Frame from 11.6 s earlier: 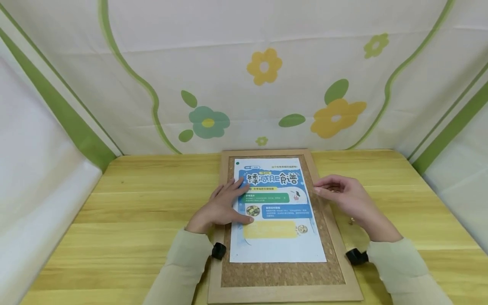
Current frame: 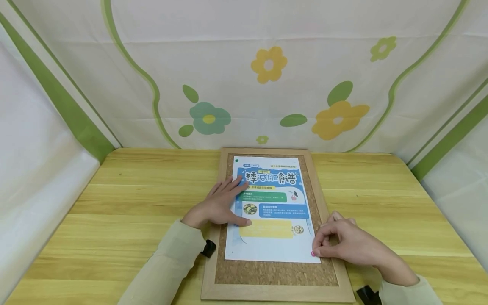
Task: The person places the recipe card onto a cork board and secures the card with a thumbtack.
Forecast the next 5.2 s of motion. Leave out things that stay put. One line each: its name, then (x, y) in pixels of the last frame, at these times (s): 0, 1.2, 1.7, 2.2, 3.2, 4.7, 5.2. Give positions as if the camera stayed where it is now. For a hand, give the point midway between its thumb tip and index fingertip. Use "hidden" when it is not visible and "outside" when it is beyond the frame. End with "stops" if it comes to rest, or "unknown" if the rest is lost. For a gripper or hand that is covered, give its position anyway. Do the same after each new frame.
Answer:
right hand: (317, 255) (316, 255) (316, 255) (317, 254) (315, 253) (348, 224) (351, 224)

